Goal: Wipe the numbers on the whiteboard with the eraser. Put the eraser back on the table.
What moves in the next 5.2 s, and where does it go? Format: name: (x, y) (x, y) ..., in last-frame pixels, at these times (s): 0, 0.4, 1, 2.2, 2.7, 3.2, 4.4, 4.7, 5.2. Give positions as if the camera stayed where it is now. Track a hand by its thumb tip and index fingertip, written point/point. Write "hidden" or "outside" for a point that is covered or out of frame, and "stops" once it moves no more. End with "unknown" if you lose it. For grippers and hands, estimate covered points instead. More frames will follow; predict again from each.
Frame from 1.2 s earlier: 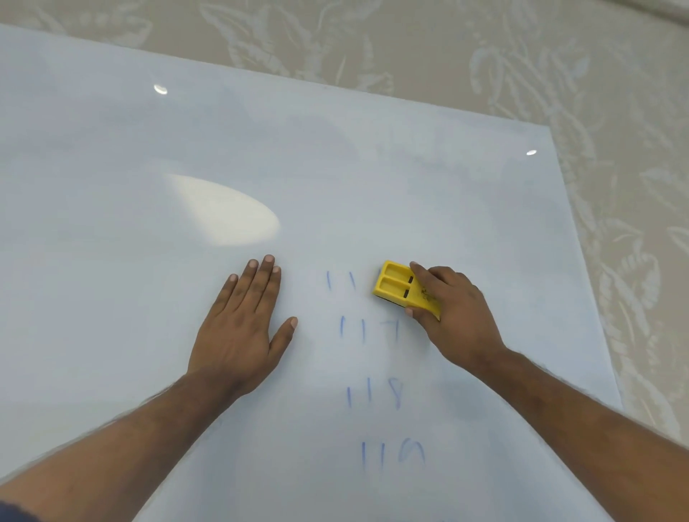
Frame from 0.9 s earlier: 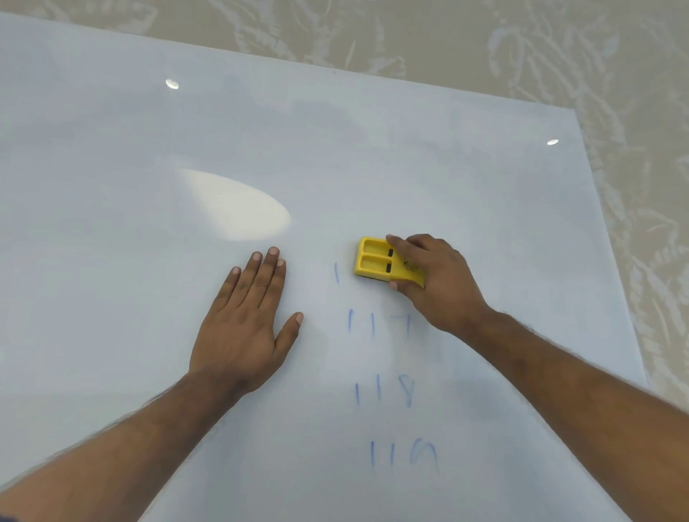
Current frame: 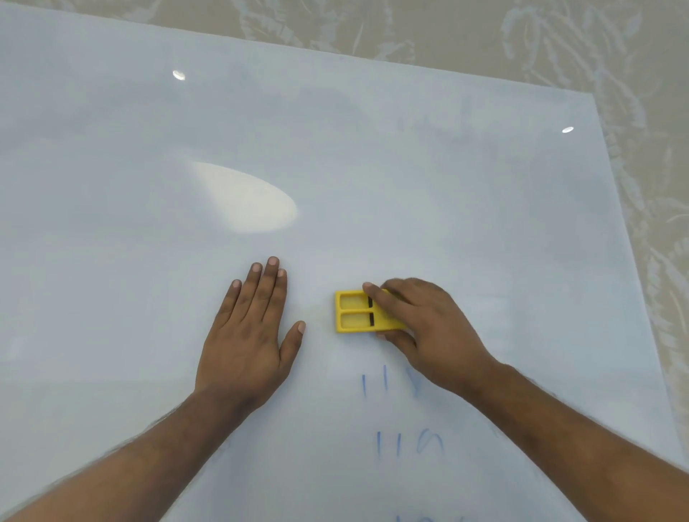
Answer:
yellow whiteboard eraser: (378, 311) (377, 283) (403, 313) (425, 453) (409, 453) (447, 464) outside outside outside
left hand: (294, 322)/(275, 272) (295, 344)/(275, 293) (294, 369)/(275, 318) (300, 438)/(278, 381) (302, 466)/(282, 407) (304, 503)/(284, 440) outside/(298, 513) outside outside
right hand: (383, 331)/(374, 286) (375, 306)/(372, 259) (401, 332)/(400, 287) (431, 465)/(414, 420) (410, 467)/(401, 421) (448, 485)/(441, 437) outside outside outside

